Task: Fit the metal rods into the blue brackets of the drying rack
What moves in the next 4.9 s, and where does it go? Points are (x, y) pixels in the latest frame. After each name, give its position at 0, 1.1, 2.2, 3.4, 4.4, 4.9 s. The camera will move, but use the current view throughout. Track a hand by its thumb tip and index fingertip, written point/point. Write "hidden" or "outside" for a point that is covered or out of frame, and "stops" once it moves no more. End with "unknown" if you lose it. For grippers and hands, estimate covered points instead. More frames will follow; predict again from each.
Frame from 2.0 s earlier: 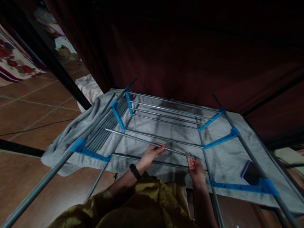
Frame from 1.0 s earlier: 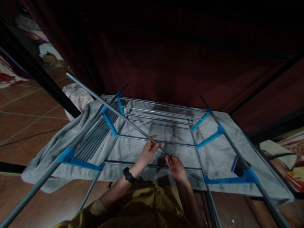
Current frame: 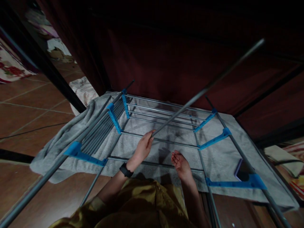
gray metal rod: (196, 98) (167, 141) (164, 146) (174, 149) (173, 151) (172, 151)
left hand: (153, 138)/(156, 132) (143, 147)/(148, 144) (144, 148)/(148, 146) (137, 149)/(139, 148) (137, 151)/(142, 149) (139, 150)/(144, 148)
right hand: (175, 155)/(177, 153) (180, 152)/(181, 151) (195, 145)/(194, 144) (202, 150)/(201, 151) (201, 153)/(202, 154) (198, 154)/(199, 154)

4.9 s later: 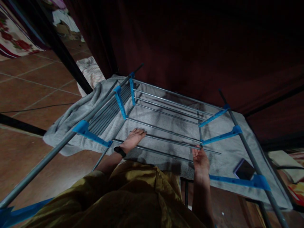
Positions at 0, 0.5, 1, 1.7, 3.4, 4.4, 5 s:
gray metal rod: (175, 142) (172, 142) (169, 141) (166, 140) (163, 137) (168, 141) (167, 141)

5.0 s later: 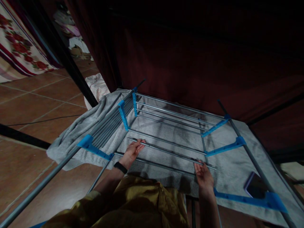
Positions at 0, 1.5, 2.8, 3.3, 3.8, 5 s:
gray metal rod: (170, 153) (169, 151) (164, 148) (160, 146) stops
left hand: (141, 141)/(141, 141) (145, 144)/(143, 142) (146, 145)/(144, 142) (143, 142)/(141, 142) (143, 142)/(141, 142) (147, 145)/(146, 142)
right hand: (202, 164)/(203, 164) (198, 162)/(199, 163) (196, 159)/(197, 162) (200, 159)/(201, 160) (203, 161)/(204, 161) (201, 158)/(201, 160)

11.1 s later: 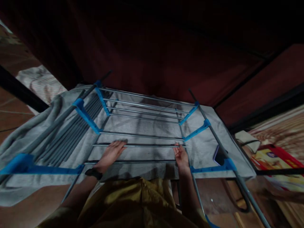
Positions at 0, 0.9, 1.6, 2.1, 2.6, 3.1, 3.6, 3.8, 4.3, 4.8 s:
gray metal rod: (142, 145) (139, 143) (138, 143) (140, 144) (147, 144) (152, 144) (153, 144) (153, 144) (151, 145) (146, 144)
left hand: (125, 148)/(126, 146) (124, 149)/(123, 146) (123, 148)/(123, 146) (127, 149)/(126, 148) (125, 146)/(127, 146) (110, 142)/(106, 137) (109, 139)/(109, 137) (111, 139)/(111, 138) (121, 140)/(121, 140) (122, 139)/(121, 139)
right hand: (180, 146)/(180, 146) (182, 141)/(182, 141) (183, 139)/(183, 139) (181, 141)/(181, 142) (179, 143)/(180, 144) (181, 145)/(181, 146) (180, 146)/(181, 146) stops

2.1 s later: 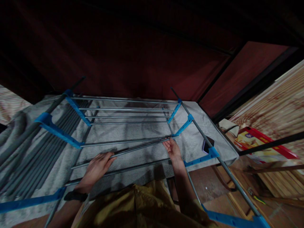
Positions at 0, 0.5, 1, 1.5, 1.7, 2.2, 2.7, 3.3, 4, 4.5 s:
gray metal rod: (129, 150) (136, 149) (142, 148) (143, 148) (143, 148) (141, 149) (135, 149) (134, 148) (132, 146) (122, 143)
left hand: (115, 159)/(114, 158) (113, 156)/(115, 156) (95, 155)/(88, 151) (93, 152)/(92, 150) (95, 152)/(96, 151) (107, 151)/(107, 151) (108, 149)/(106, 149) (120, 150)/(117, 147) (124, 146)/(124, 145) (129, 145)/(128, 143)
right hand: (170, 139)/(170, 140) (169, 141)/(170, 142) (171, 143)/(172, 144) (171, 144)/(171, 144) stops

